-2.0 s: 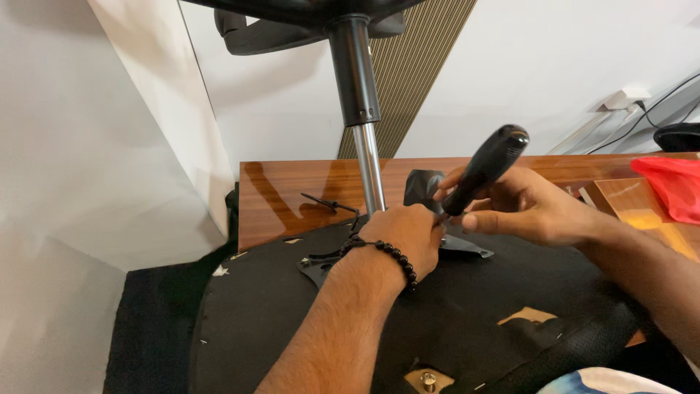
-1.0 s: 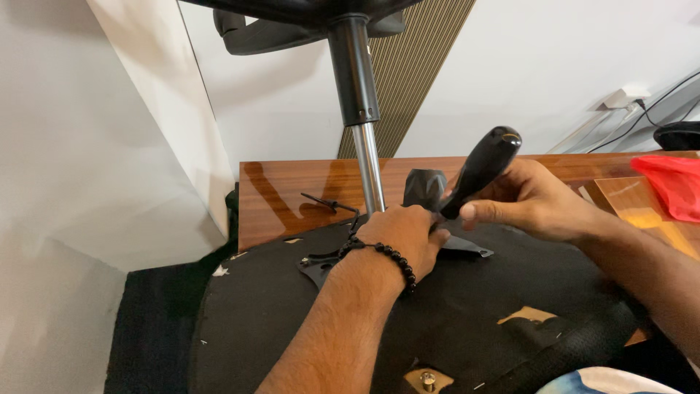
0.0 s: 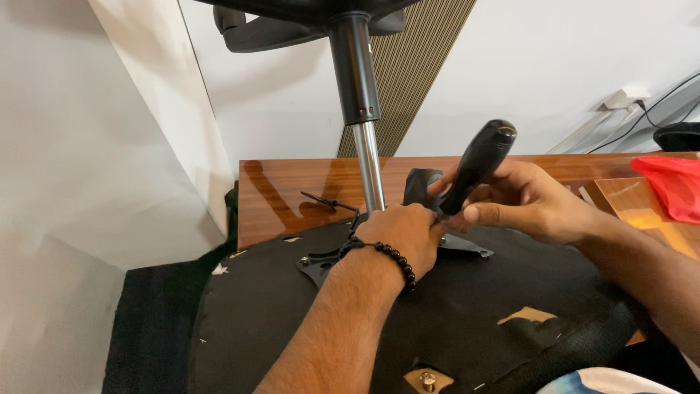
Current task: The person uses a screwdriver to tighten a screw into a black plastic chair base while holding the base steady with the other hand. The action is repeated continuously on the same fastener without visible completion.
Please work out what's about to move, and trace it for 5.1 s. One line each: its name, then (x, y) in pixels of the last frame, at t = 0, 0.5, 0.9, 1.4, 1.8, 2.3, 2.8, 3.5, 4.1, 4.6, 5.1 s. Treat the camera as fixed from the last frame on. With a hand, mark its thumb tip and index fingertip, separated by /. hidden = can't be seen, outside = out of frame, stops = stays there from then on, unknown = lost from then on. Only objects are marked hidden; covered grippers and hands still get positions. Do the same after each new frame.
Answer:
black-handled screwdriver: (477, 167) (481, 171) (485, 177) (486, 171) (482, 177) (492, 179) (480, 168) stops

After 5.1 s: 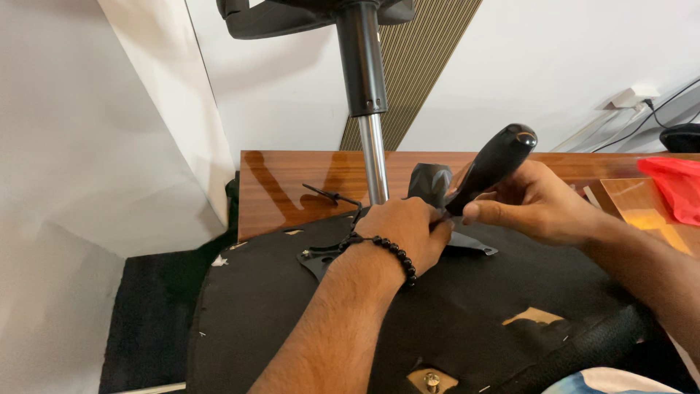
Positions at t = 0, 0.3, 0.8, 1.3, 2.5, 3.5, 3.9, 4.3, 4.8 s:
black-handled screwdriver: (489, 170) (484, 169) (477, 167) (476, 165) (498, 218) (495, 193) (502, 195) (500, 186) (493, 181)
left hand: (447, 224)/(440, 233) (446, 225)/(439, 230) (442, 228)/(437, 228) (443, 233)/(435, 229) (432, 246)/(440, 238) (441, 244)/(423, 237) (442, 239)/(424, 239) (450, 232)/(425, 247) (455, 226)/(432, 237)
right hand: (470, 213)/(451, 192) (469, 214)/(455, 196) (476, 215)/(448, 187) (470, 212)/(445, 194) (477, 253)/(458, 223) (473, 233)/(463, 213) (474, 228)/(462, 206) (490, 222)/(478, 173) (491, 222)/(480, 171)

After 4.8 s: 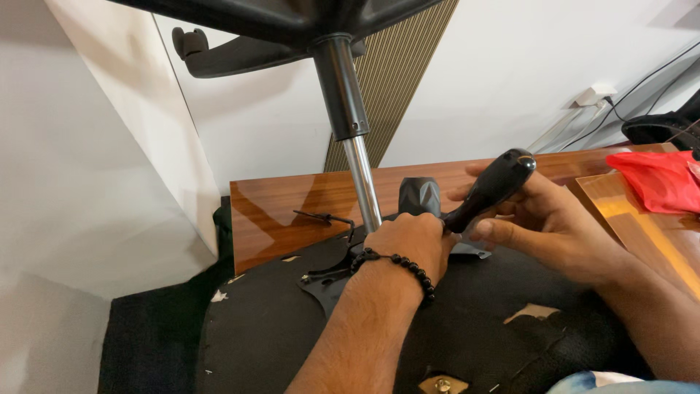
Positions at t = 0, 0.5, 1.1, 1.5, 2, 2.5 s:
black-handled screwdriver: (488, 192) (492, 194) (498, 196) (501, 200) (500, 194) (491, 189)
left hand: (456, 236)/(435, 249) (446, 242)/(430, 250) (440, 252)/(441, 244) (448, 253)/(438, 249) (449, 248)/(437, 249) (442, 248)/(435, 242)
right hand: (490, 230)/(474, 182) (496, 228)/(514, 134) (478, 241)/(462, 208) (478, 240)/(467, 211) (470, 235)/(462, 209) (479, 236)/(464, 216)

